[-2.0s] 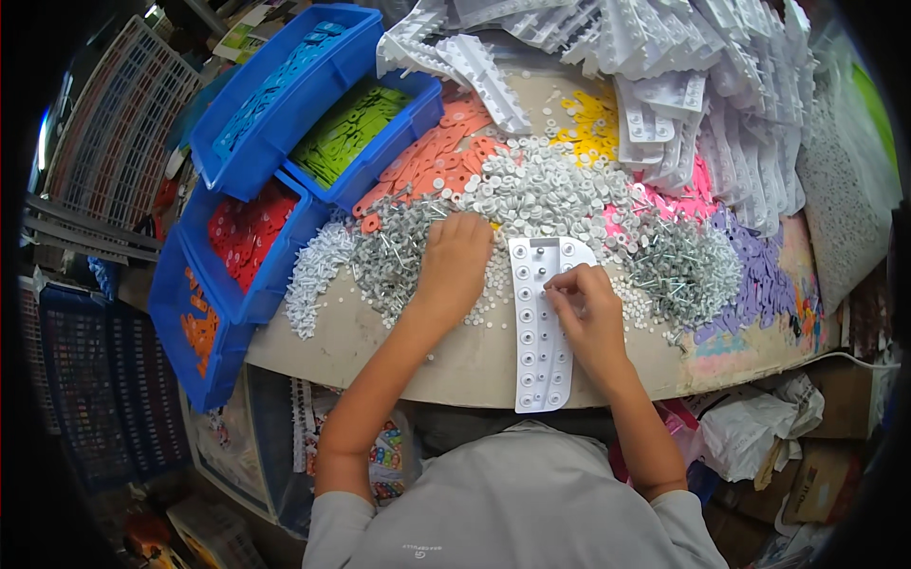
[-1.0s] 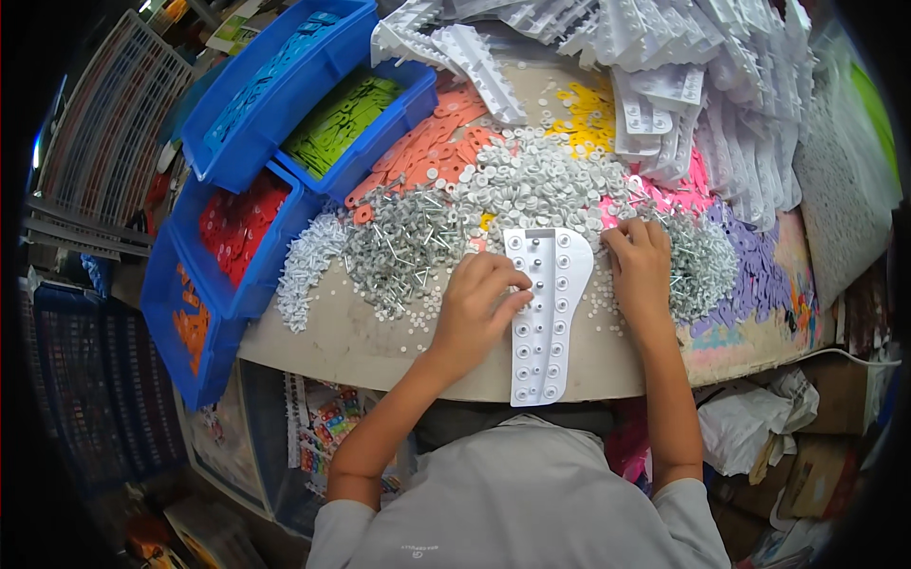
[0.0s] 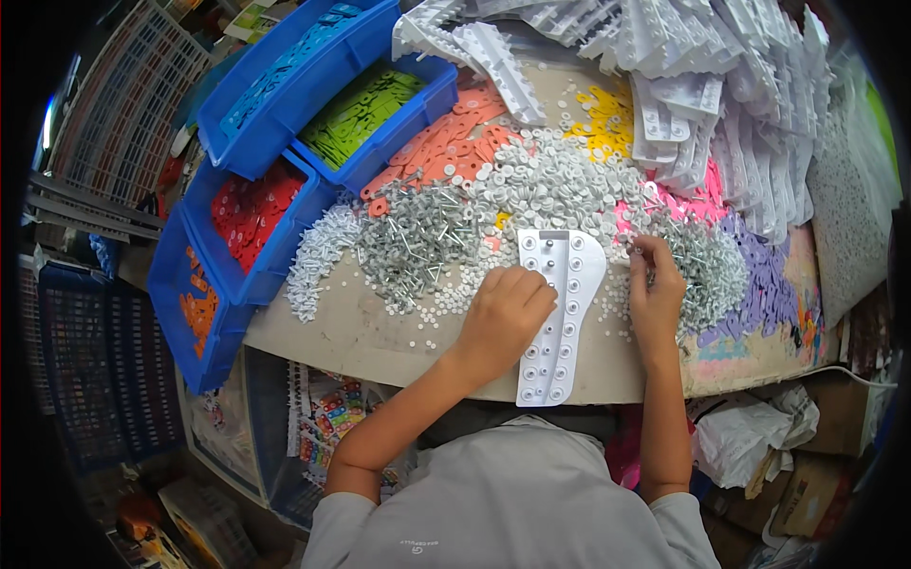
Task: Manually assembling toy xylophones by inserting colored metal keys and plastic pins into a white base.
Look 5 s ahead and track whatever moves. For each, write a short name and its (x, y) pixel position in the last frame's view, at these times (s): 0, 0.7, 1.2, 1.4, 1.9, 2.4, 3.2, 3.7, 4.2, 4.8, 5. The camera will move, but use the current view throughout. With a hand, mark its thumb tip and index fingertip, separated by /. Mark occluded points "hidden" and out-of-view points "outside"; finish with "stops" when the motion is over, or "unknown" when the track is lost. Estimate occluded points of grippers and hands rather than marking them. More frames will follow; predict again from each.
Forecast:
left hand: (550, 314)/(552, 303) (481, 228)/(478, 212) (499, 256)/(488, 249) (527, 318)/(517, 307) (545, 346)/(538, 339) (543, 353)/(545, 338) (459, 269)/(455, 267) (522, 373)/(526, 367) (540, 390)/(536, 384) (544, 390)/(540, 378) (504, 299)/(500, 291)
right hand: (639, 258)/(636, 244) (609, 306)/(614, 301) (558, 333)/(563, 327) (562, 335)/(563, 325) (643, 282)/(642, 270) (651, 276)/(650, 266) (652, 286)/(650, 279) (560, 377)/(559, 370) (570, 371)/(561, 358) stops

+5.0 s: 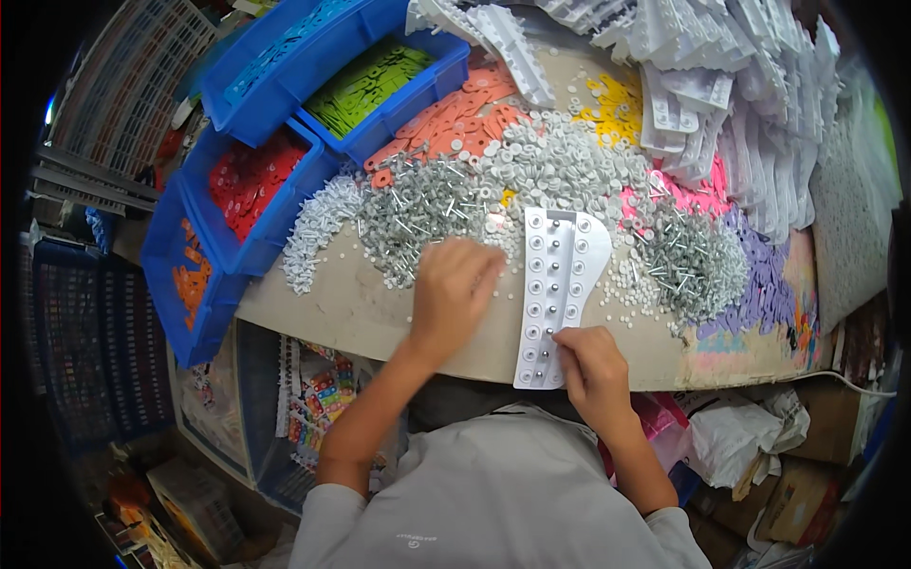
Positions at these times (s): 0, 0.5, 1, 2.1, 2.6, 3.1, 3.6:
left hand: (505, 278)/(501, 269) (490, 234)/(485, 229) (531, 230)/(529, 225) (535, 224)/(530, 218) (484, 201)/(480, 196) (518, 234)/(515, 225) (516, 234)/(514, 226)
right hand: (567, 350)/(561, 340) (634, 242)/(635, 236) (624, 231)/(627, 225) (586, 231)/(591, 225) (620, 240)/(624, 237) (647, 281)/(647, 274) (643, 260)/(642, 252)

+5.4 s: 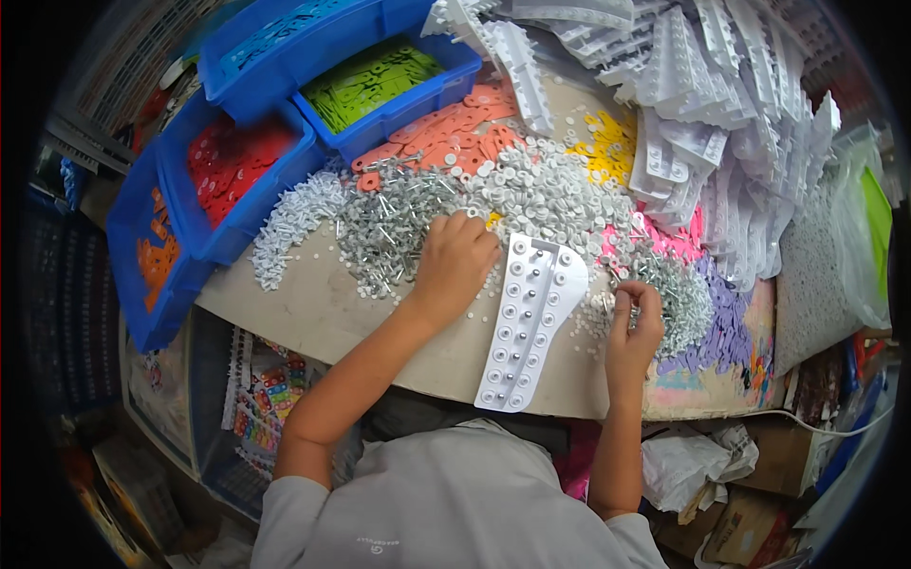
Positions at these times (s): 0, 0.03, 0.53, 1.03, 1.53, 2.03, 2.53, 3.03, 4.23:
left hand: (499, 256)/(491, 249) (498, 255)/(491, 248) (497, 256)/(495, 247) (495, 256)/(495, 246) (518, 296)/(514, 289) (501, 262)/(500, 253) (492, 238)/(490, 230) (508, 318)/(506, 311) (480, 249)/(481, 240)
right hand: (620, 293)/(619, 291) (620, 300)/(619, 296) (603, 305)/(604, 299) (580, 302)/(583, 295) (558, 305)/(562, 297) (557, 304)/(561, 298) (611, 265)/(615, 256) (559, 326)/(562, 320) (601, 285)/(604, 276)

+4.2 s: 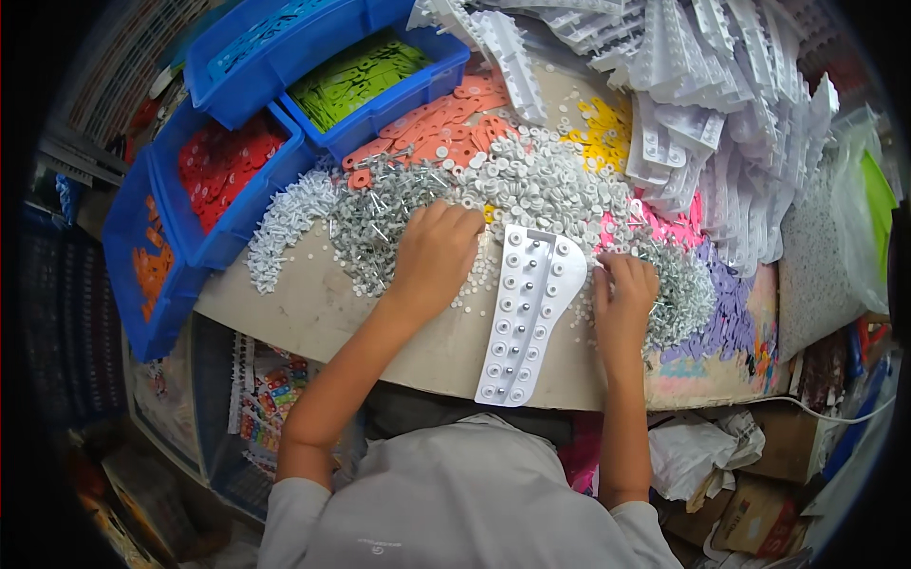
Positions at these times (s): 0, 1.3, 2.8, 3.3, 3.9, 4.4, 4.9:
left hand: (475, 242)/(475, 233) (505, 329)/(502, 322) (471, 252)/(470, 244) (493, 325)/(493, 313) (503, 351)/(502, 340) stops
right hand: (600, 273)/(603, 264) (542, 339)/(544, 331) (587, 318)/(592, 313) (577, 345)/(581, 338) (539, 355)/(545, 348) (539, 357)/(540, 350) (553, 356)/(540, 332)

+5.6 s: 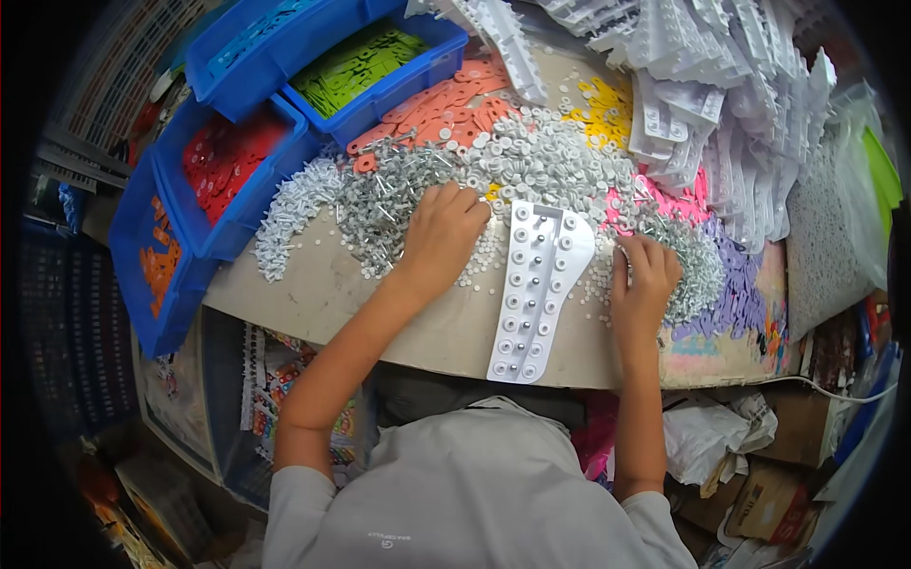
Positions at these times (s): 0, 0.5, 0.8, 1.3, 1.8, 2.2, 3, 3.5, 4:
left hand: (483, 225)/(481, 220) (490, 305)/(489, 301) (498, 346)/(499, 335) (511, 351)/(505, 340) (487, 219)/(489, 208) (484, 220)/(482, 214) (499, 369)/(500, 364) (506, 370)/(501, 358) (457, 323)/(454, 311)
right hand: (621, 256)/(622, 243) (604, 295)/(606, 289) (549, 359)/(552, 350) (538, 355)/(543, 349) (558, 345)/(560, 339) (629, 236)/(632, 228) (539, 379)/(544, 373) (532, 371)/(538, 364) (451, 291)/(447, 282)

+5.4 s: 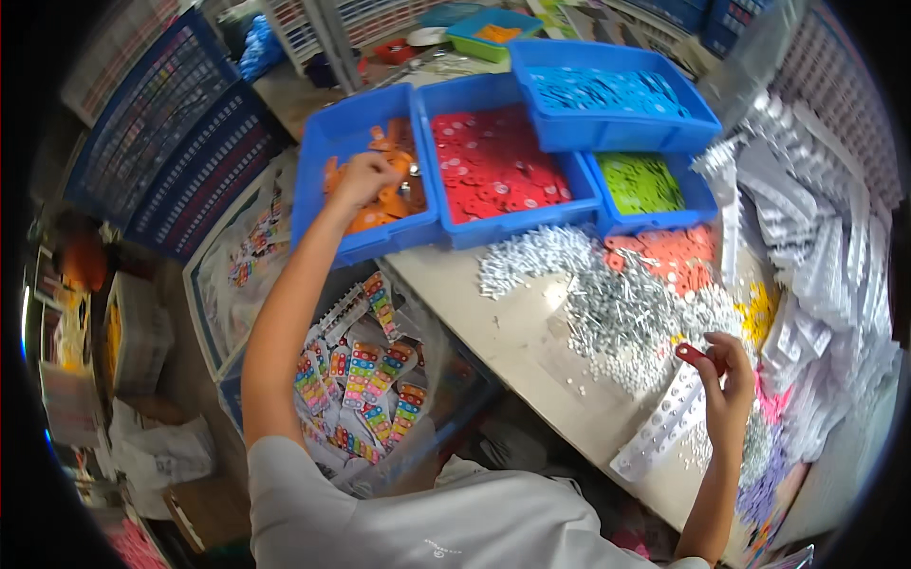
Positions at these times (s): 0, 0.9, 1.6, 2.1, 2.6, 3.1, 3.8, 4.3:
red xylophone key: (699, 357) (678, 381) (682, 383) (680, 382) (681, 381) hidden hidden (682, 384)
left hand: (393, 177)/(386, 179) (681, 355)/(677, 348) (692, 365)/(686, 357) (691, 372)/(687, 362) (684, 365)/(681, 356) (591, 85)/(586, 58) (560, 110)/(556, 108) (570, 65)/(565, 67)
right hand: (698, 357)/(704, 353) (678, 382)/(696, 368) (674, 382)/(727, 360) (675, 382)/(726, 361) (675, 382)/(726, 361) (682, 353)/(706, 330) (592, 215)/(611, 194) (644, 168)/(643, 166)

